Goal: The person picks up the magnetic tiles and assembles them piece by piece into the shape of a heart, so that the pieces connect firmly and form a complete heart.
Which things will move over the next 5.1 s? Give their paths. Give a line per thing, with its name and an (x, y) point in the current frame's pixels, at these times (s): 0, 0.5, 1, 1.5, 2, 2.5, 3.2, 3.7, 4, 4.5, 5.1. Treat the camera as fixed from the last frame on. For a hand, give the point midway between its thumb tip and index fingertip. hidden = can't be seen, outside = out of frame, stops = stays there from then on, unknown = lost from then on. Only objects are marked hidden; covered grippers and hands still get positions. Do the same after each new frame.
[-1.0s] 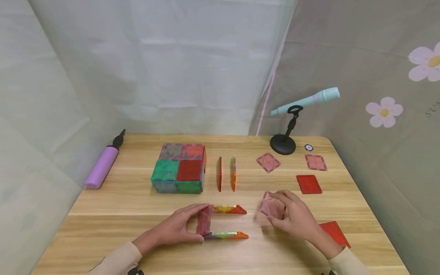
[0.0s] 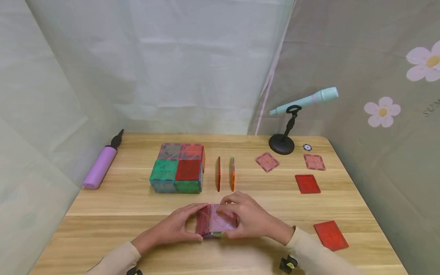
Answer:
magnetic tile assembly with trapezoid sides: (213, 222) (216, 222) (217, 218) (218, 216) (220, 217) stops
pink square tile: (267, 162) (267, 162) (267, 162) (267, 162) (267, 162) (265, 161) (266, 164) (264, 184) (255, 206) (243, 216) (242, 216)
right hand: (213, 224) (216, 222) (219, 218) (223, 214) (256, 171) (256, 161) (257, 165) (254, 183) (244, 205) (233, 216) (231, 216)

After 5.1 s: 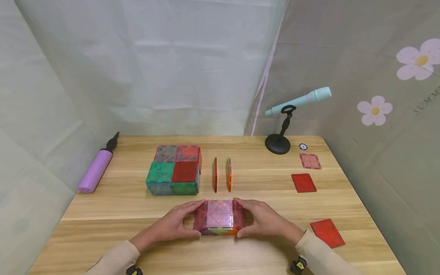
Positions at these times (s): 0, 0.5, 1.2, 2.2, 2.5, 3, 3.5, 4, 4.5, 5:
magnetic tile assembly with trapezoid sides: (219, 218) (219, 218) (220, 224) (212, 222) (197, 217) (174, 207) (171, 198) stops
light purple square tile: (220, 214) (220, 218) (219, 228) (213, 237) (197, 232) (174, 221) (168, 212) stops
pink square tile: (239, 216) (239, 217) (240, 222) (232, 223) (217, 218) (194, 207) (190, 200) stops
left hand: (195, 217) (195, 219) (197, 224) (190, 222) (176, 218) (149, 208) (141, 200) stops
right hand: (228, 217) (227, 219) (227, 219) (218, 220) (204, 214) (184, 203) (181, 195) (181, 193) (180, 192) (186, 194)

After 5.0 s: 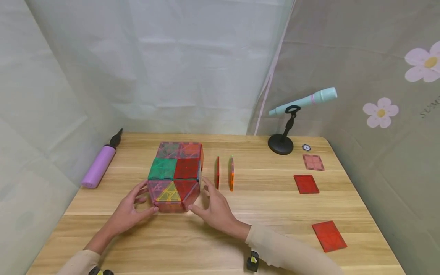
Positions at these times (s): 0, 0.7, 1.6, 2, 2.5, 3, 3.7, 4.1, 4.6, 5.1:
orange, pink and green triangle-tile panel: (231, 173) (231, 173) (231, 173) (231, 173) (232, 172) (237, 179) (247, 191) (242, 201) (232, 223) (229, 226)
left hand: (144, 193) (150, 189) (225, 194) (228, 188) (228, 182) (233, 189) (231, 199) (223, 205) (212, 227) (209, 229)
right hand: (188, 192) (222, 191) (250, 181) (236, 177) (230, 180) (235, 185) (248, 193) (246, 200) (236, 226) (243, 218)

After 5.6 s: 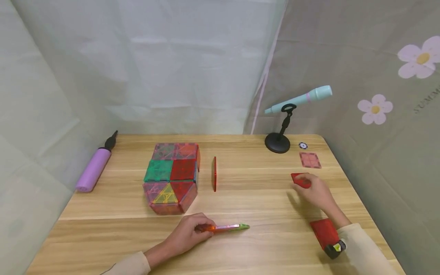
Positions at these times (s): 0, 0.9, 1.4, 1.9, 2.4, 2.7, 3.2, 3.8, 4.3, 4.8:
red square tile: (301, 180) (301, 180) (300, 180) (298, 181) (292, 182) (284, 184) (274, 188) (259, 198) (249, 218) (249, 221)
right hand: (287, 182) (292, 179) (292, 180) (290, 180) (284, 182) (276, 183) (265, 189) (249, 199) (240, 218) (239, 222)

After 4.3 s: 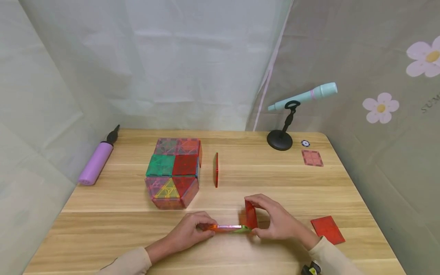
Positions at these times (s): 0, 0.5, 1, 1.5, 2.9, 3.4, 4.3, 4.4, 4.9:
red and green triangle-tile panel: (217, 170) (217, 170) (217, 170) (217, 170) (217, 170) (216, 168) (220, 170) (223, 173) (232, 190)
left hand: (209, 231) (209, 232) (210, 232) (214, 233) (212, 175) (211, 170) (214, 172) (217, 176) (221, 193)

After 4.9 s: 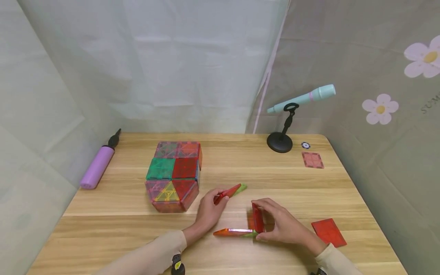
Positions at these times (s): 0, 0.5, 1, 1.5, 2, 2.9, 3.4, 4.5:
orange, pink and green triangle-tile panel: (236, 232) (236, 233) (236, 233) (237, 233) (235, 229) (238, 227) (238, 227) (244, 220)
red square tile: (258, 218) (258, 218) (258, 218) (259, 219) (256, 213) (258, 211) (258, 211) (263, 206)
red and green triangle-tile panel: (231, 192) (234, 201) (236, 207) (238, 206) (235, 202) (237, 200) (237, 200) (242, 195)
left hand: (220, 195) (222, 203) (226, 208) (228, 208) (225, 203) (226, 201) (226, 201) (232, 197)
right hand: (246, 221) (247, 221) (246, 220) (246, 219) (243, 214) (246, 213) (246, 213) (252, 207)

